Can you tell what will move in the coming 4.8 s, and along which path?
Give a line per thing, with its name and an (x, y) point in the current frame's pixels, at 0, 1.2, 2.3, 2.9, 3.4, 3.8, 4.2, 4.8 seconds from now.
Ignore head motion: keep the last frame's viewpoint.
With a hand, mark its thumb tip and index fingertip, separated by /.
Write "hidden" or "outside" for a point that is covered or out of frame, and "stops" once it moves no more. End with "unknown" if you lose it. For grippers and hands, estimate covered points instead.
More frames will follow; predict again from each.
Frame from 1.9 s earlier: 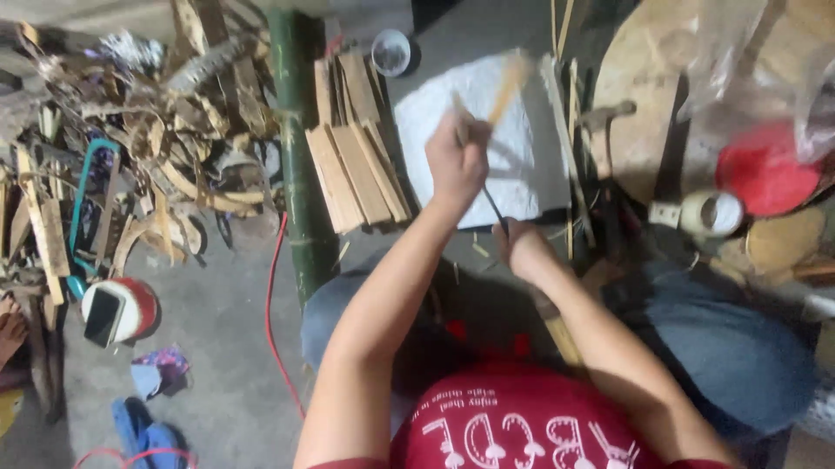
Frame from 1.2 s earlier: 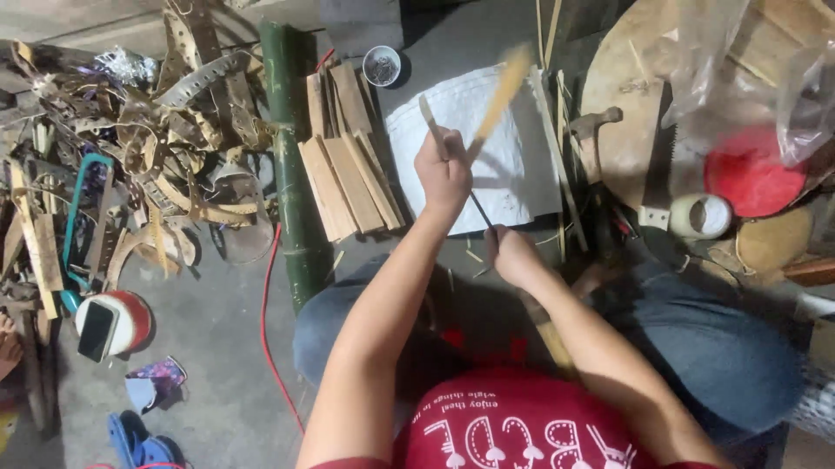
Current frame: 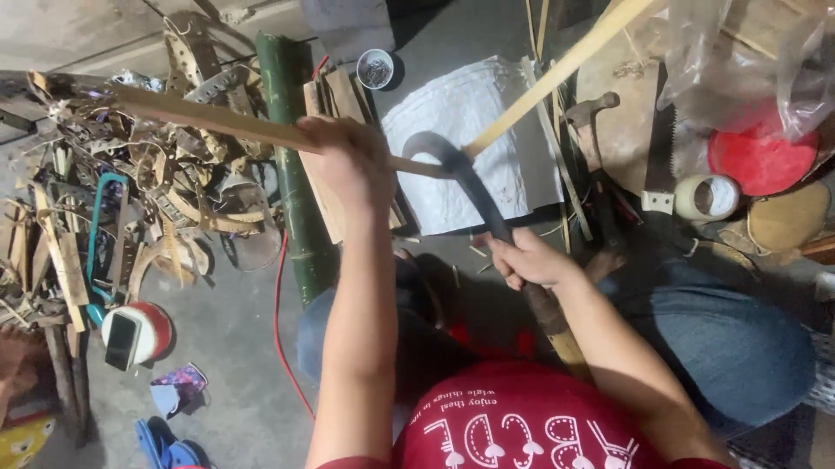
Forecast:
curved billhook knife with wooden handle: (511, 254) (527, 248) (605, 248) (588, 261) (564, 251) (550, 249) (548, 250) (534, 256)
green-backed bamboo strip: (320, 141) (342, 177) (380, 157) (455, 174) (475, 177) (478, 180) (479, 192) (495, 203)
pale bamboo strip: (564, 68) hidden (626, 177) stops
left hand: (303, 110)/(369, 150) (284, 144)/(350, 168) (341, 160)/(402, 172) (447, 176)/(463, 186) (472, 182)/(487, 179) (480, 183)/(490, 181) (467, 194)/(488, 194) (478, 199)/(494, 204)
right hand: (488, 234)/(498, 268) (519, 244)/(516, 242) (648, 256)/(546, 272) (618, 281)/(527, 227) (603, 265)/(499, 199) (572, 273)/(508, 178) (560, 270)/(507, 172) (536, 282)/(488, 189)

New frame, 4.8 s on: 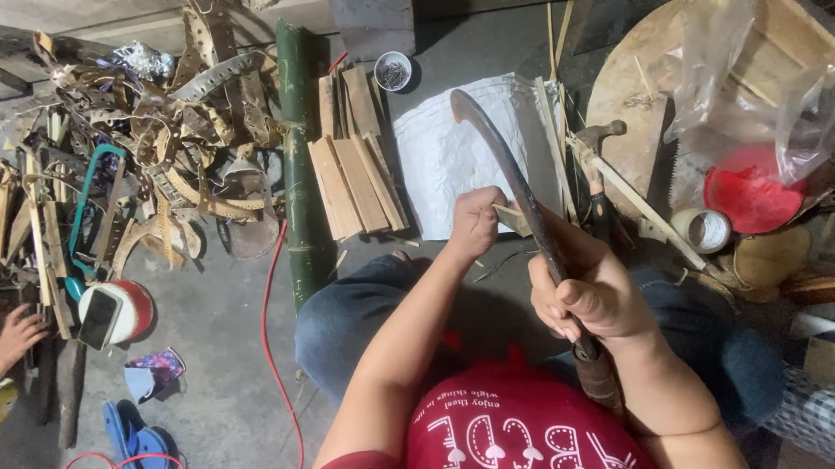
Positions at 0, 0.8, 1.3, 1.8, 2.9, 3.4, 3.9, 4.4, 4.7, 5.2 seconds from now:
curved billhook knife with wooden handle: (558, 271) (569, 283) (558, 269) (540, 263) (554, 247) (535, 255) (528, 262) (553, 300) (547, 255) (539, 256)
green-backed bamboo strip: (506, 216) (513, 218) (510, 206) (502, 205) (511, 180) (494, 177) (489, 176) (508, 173) (519, 172) (521, 177)
yellow bamboo strip: hidden hidden hidden hidden hidden (518, 164) (517, 157) (547, 168) (561, 153) (579, 153)
left hand: (492, 211)/(503, 217) (495, 207)/(502, 216) (494, 205)/(501, 214) (481, 201)/(498, 207) (350, 171)/(366, 166) (365, 181)/(377, 175) (472, 186)/(460, 141) (511, 264)/(524, 126) (443, 227)/(441, 131) (433, 225)/(423, 117)
right hand: (561, 296)/(516, 202) (558, 298)/(516, 231) (558, 282)/(508, 238) (542, 256)/(499, 212) (546, 237)/(524, 188) (520, 214)/(495, 204) (507, 217)/(497, 174) (525, 262)/(528, 282) (528, 252)/(520, 217) (518, 249)/(509, 220)

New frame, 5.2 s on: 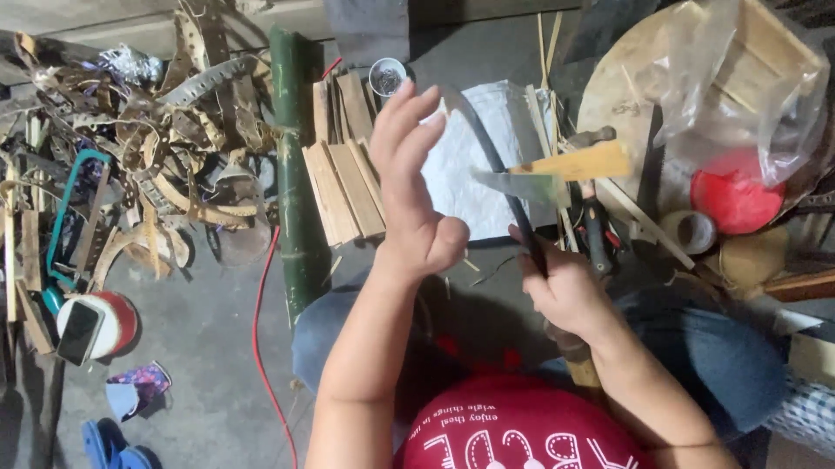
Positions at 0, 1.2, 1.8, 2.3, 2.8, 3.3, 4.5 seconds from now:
curved billhook knife with wooden handle: (540, 263) (514, 267) (527, 291) (510, 271) (511, 271) (510, 272) (527, 282)
green-backed bamboo strip: (522, 186) (479, 180) (502, 184) (492, 160) (496, 162) (473, 172) (426, 179)
yellow bamboo strip: (578, 163) (507, 158) (556, 151) (534, 131) (542, 150) (525, 145) hidden
left hand: (458, 230)/(448, 125) (526, 181)/(482, 111) (554, 234)/(516, 142) (537, 175)/(511, 118) (544, 171)/(510, 117) (496, 171)/(485, 162) (311, 180)/(373, 179)
right hand: (520, 256)/(510, 228) (491, 234)/(498, 242) (490, 241)/(496, 236) (489, 240)/(495, 247) (488, 241)/(495, 240) (490, 248)/(489, 241) (503, 267)/(494, 259)

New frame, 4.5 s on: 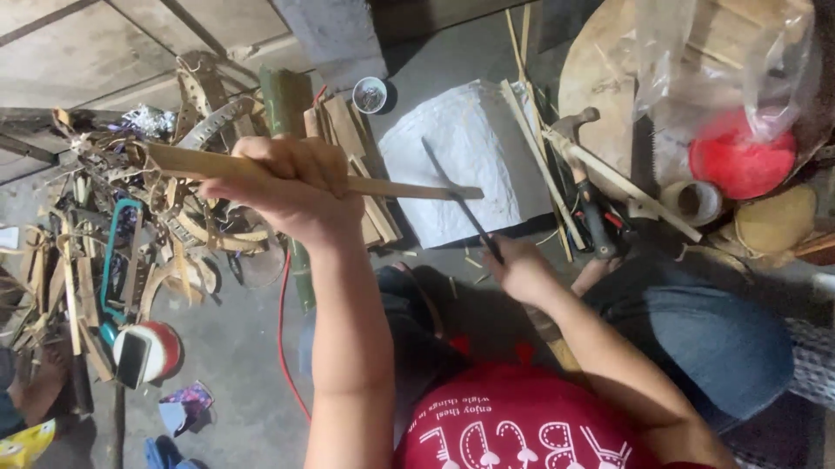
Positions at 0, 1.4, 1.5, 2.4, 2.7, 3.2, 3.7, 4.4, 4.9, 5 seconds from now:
curved billhook knife with wooden handle: (509, 267) (576, 240) (579, 254) (557, 262) stops
green-backed bamboo strip: (333, 182) (284, 210) (309, 214) (434, 199) (435, 214) (467, 237) (500, 253) (508, 273) (507, 293) (506, 298)
left hand: (216, 198)/(287, 189) (111, 225)/(165, 194) (138, 212)/(185, 198) (201, 224)/(260, 224) (210, 230)/(275, 223) (262, 189)/(328, 218) (337, 180)/(384, 218) (400, 185)/(419, 229) (432, 194)/(442, 252) (434, 194)/(448, 265)
right hand: (484, 255)/(477, 249) (569, 234)/(574, 246) (571, 239)/(579, 249) (705, 145)/(651, 138) (697, 103)/(645, 127) (661, 133)/(640, 158) (660, 137)/(642, 163) (608, 149)/(613, 178) (572, 165)/(581, 193) (569, 167)/(579, 205)

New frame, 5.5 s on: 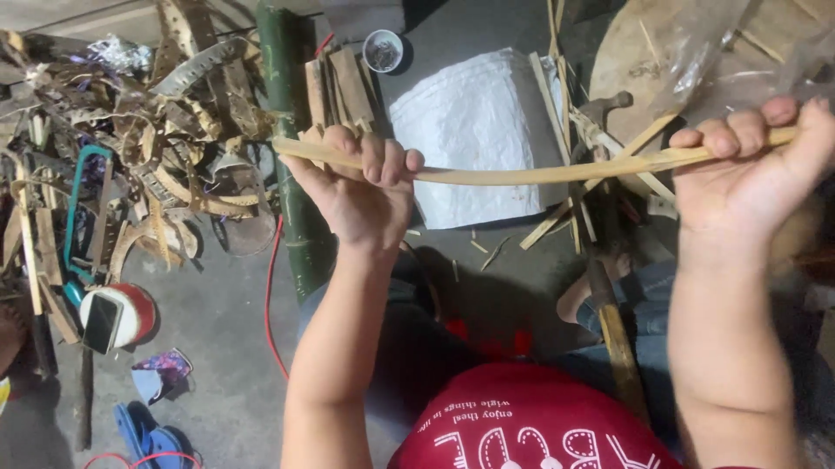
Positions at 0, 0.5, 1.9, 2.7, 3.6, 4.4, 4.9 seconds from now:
curved billhook knife with wooden handle: (595, 261) (595, 261) (597, 264) (634, 248) (608, 260) (561, 246) (559, 244)
green-backed bamboo strip: (535, 176) (499, 196) (251, 160) (443, 128) (513, 198) stops
left hand: (284, 157)/(352, 159) (230, 192)/(298, 211) (90, 181)/(110, 147) (445, 137)/(462, 128) (506, 198)/(512, 181) stops
right hand: (812, 103)/(776, 125) (780, 158)/(759, 170) (576, 223)/(600, 208) (628, 230)/(616, 230) (650, 295)/(550, 189) (590, 279)/(516, 191) (586, 277)/(512, 190)

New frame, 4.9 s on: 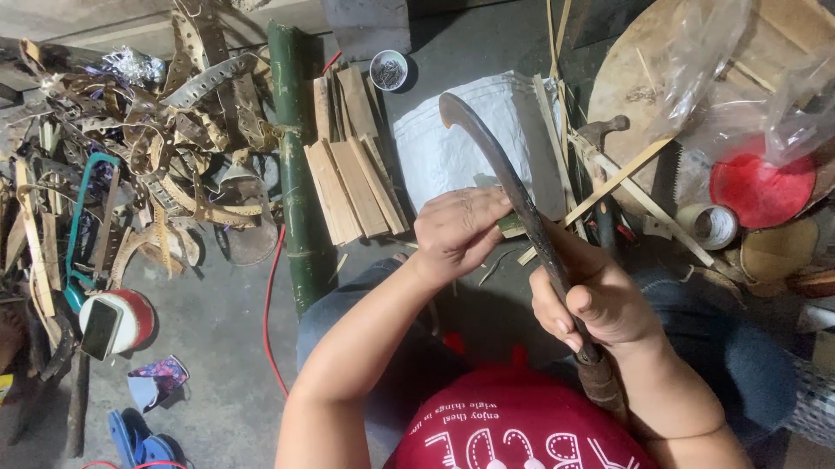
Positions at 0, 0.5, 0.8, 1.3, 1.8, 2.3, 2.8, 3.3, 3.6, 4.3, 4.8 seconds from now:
curved billhook knife with wooden handle: (556, 271) (556, 272) (555, 273) (555, 275) (563, 279) (547, 275) (522, 276) (516, 260) (523, 261) (597, 267) (670, 292)
green-backed bamboo strip: (510, 224) (510, 224) (508, 223) (499, 213) (509, 222) (500, 218) (478, 216) (449, 212) (418, 213) (383, 211) (488, 216)
thin bamboo sliver: hidden hidden hidden hidden hidden hidden hidden hidden (535, 140) (635, 69) (635, 69)
left hand: (506, 221)/(514, 205) (505, 221)/(514, 204) (505, 222)/(513, 205) (450, 213)/(502, 190) (480, 180)/(511, 209) (467, 186)/(492, 187) (492, 269)/(496, 166) (463, 239)/(484, 202) (390, 254)/(431, 232) (270, 256)/(372, 240) (474, 231)/(503, 204)
right hand: (581, 303)/(511, 214) (582, 303)/(513, 217) (580, 302)/(514, 216) (572, 293)/(513, 218) (588, 298)/(517, 237) (548, 264)/(516, 207) (507, 241)/(497, 188) (485, 224)/(490, 208) (497, 235)/(481, 226) (574, 231)/(566, 226) (698, 294)/(580, 342)

